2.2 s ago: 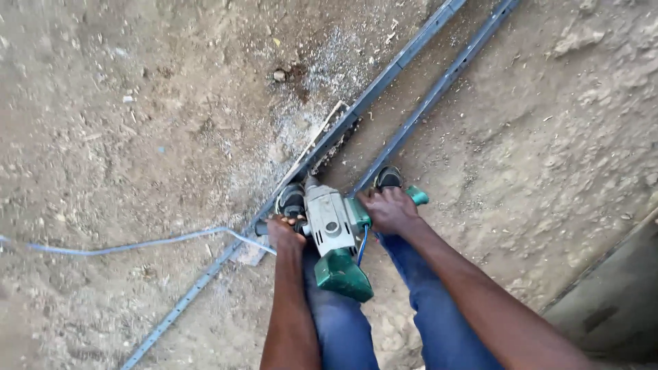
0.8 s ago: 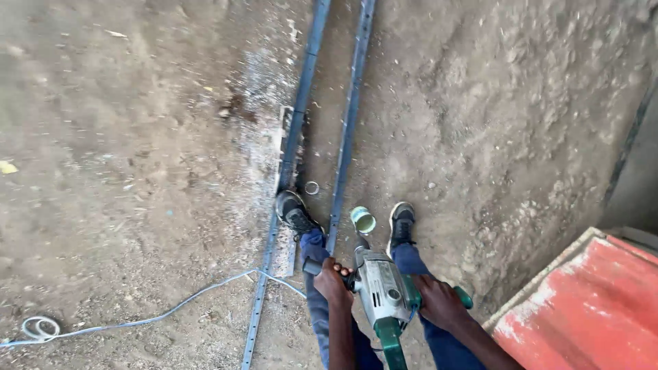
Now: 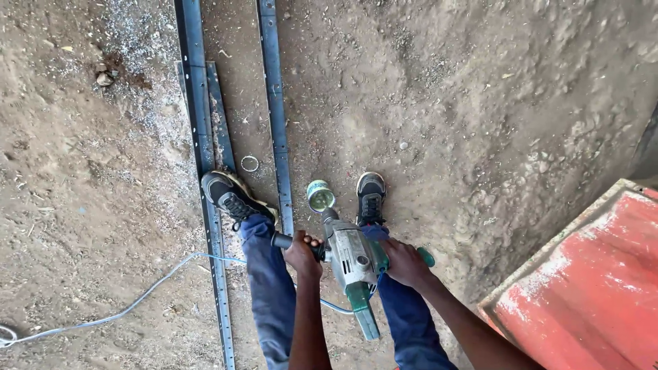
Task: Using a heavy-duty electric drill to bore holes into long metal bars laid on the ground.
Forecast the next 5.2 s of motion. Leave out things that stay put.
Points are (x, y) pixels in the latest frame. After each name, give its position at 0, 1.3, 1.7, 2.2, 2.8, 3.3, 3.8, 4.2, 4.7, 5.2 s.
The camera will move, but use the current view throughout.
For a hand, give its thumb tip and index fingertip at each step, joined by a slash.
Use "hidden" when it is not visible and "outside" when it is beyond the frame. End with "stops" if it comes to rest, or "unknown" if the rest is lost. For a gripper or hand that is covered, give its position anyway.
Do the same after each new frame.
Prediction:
grey and green electric drill: (353, 257) (364, 258) (365, 255) (374, 251) (346, 251) (365, 283) (334, 279) (258, 256) (245, 228) (243, 229)
long perforated metal angle bar: (205, 154) (205, 157) (203, 177) (208, 173) (201, 156) stops
left hand: (306, 231)/(304, 238) (201, 169)/(191, 173) (196, 178)/(196, 185) (204, 232)/(203, 232) (264, 226)/(281, 223) (277, 271)/(290, 282) (246, 277)/(256, 288) (177, 274)/(183, 278) (186, 247)/(193, 255) (183, 247)/(187, 255)
right hand: (391, 261)/(379, 243) (385, 261)/(382, 241) (385, 274)/(385, 240) (411, 261)/(390, 240) (389, 270)/(378, 240) (402, 296)/(393, 264) (374, 275)/(361, 253) (321, 235)/(294, 216) (287, 203)/(267, 193) (280, 201)/(262, 190)

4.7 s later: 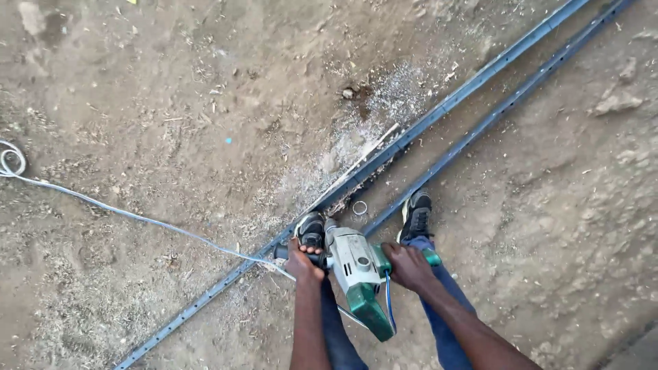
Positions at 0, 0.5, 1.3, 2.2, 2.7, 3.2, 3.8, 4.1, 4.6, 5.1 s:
grey and green electric drill: (356, 263) (359, 265) (347, 250) (349, 269) (357, 276) (354, 272) (355, 263) (354, 258) (359, 264) (360, 256)
left hand: (295, 241)/(302, 252) (298, 240)/(304, 250) (289, 236)/(293, 242) (297, 259)/(296, 263) (309, 265)/(305, 273) (303, 266)/(300, 271) (302, 258)/(301, 268) (304, 260)/(313, 263) stops
right hand: (397, 270)/(385, 251) (398, 267)/(387, 248) (391, 252)/(388, 241) (390, 256)/(374, 235) (391, 265)/(377, 236) (388, 264)/(375, 236) (392, 257)/(377, 236) (396, 244)/(380, 227) (400, 250)/(378, 225) (402, 251)/(381, 227)

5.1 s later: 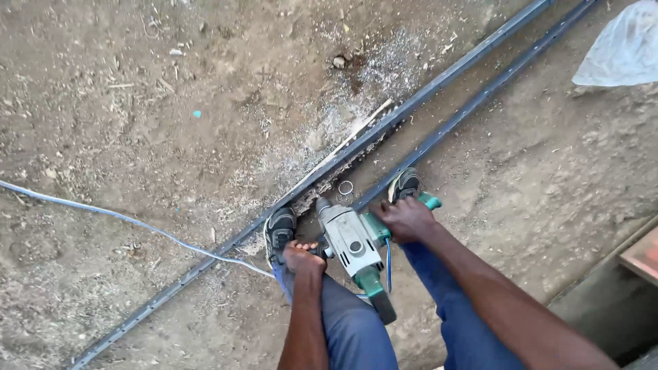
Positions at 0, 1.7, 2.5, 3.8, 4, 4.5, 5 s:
grey and green electric drill: (350, 243) (343, 243) (340, 241) (373, 234) (374, 240) (363, 231) (364, 234)
left hand: (293, 244)/(295, 253) (310, 254)/(307, 261) (293, 244)/(294, 252) (318, 212)/(319, 222) (319, 213)/(322, 223) (314, 214)/(317, 216) (303, 226)/(305, 231)
right hand: (396, 240)/(375, 215) (390, 235)/(377, 214) (386, 230)/(369, 208) (412, 243)/(398, 222) (411, 243)/(397, 221) (409, 238)/(399, 216) (414, 224)/(401, 203)

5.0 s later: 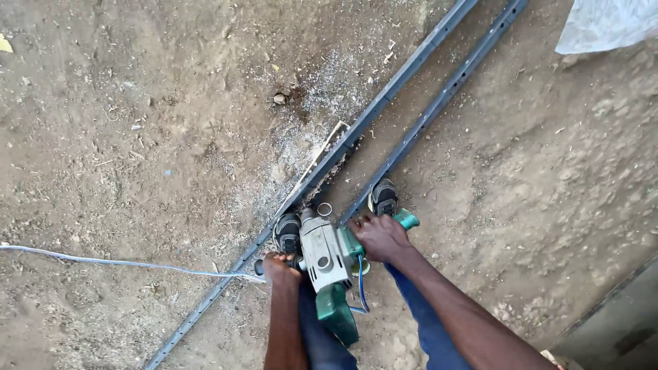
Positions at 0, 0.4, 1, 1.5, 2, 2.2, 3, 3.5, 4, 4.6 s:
left hand: (273, 255)/(273, 262) (282, 260)/(281, 263) (287, 252)/(285, 258) (285, 258)/(285, 262) (281, 253)/(280, 262) (281, 256)/(280, 266) (271, 263)/(278, 257) (269, 256)/(275, 253) stops

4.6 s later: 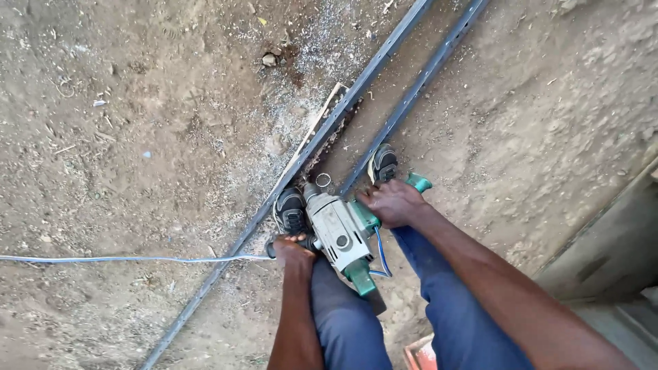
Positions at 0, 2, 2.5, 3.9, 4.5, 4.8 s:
left hand: (282, 232)/(287, 238) (306, 245)/(309, 256) (285, 242)/(280, 254) (279, 232)/(283, 235) (287, 231)/(290, 228) (292, 238)/(287, 230)

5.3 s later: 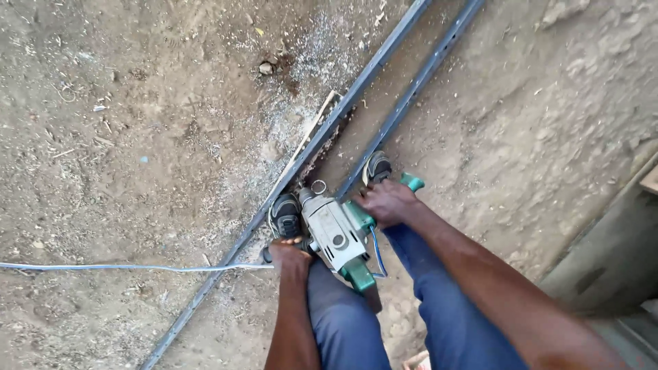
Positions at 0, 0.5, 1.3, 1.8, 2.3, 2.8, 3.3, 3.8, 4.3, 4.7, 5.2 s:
grey and green electric drill: (334, 236) (337, 234) (342, 234) (342, 229) (335, 235) (337, 225) (339, 233) (339, 231) (340, 229) (334, 237) (342, 254)
left hand: (282, 250)/(277, 239) (283, 251)/(281, 237) (293, 247)/(292, 259) (305, 255)/(302, 260) (284, 259)/(277, 262) (270, 257)/(261, 257) (265, 256)/(258, 251) (276, 247)/(275, 238) (278, 243)/(279, 237) (278, 239)/(281, 243) (278, 233)/(284, 245)
right hand: (381, 218)/(361, 198) (384, 218)/(364, 198) (379, 219)/(357, 195) (385, 223)/(364, 198) (384, 219)/(361, 193) (385, 215)/(362, 193) (383, 216)/(367, 200) (381, 219)/(357, 195) (384, 218)/(363, 196) (382, 219)/(362, 202) (387, 250)/(370, 224)

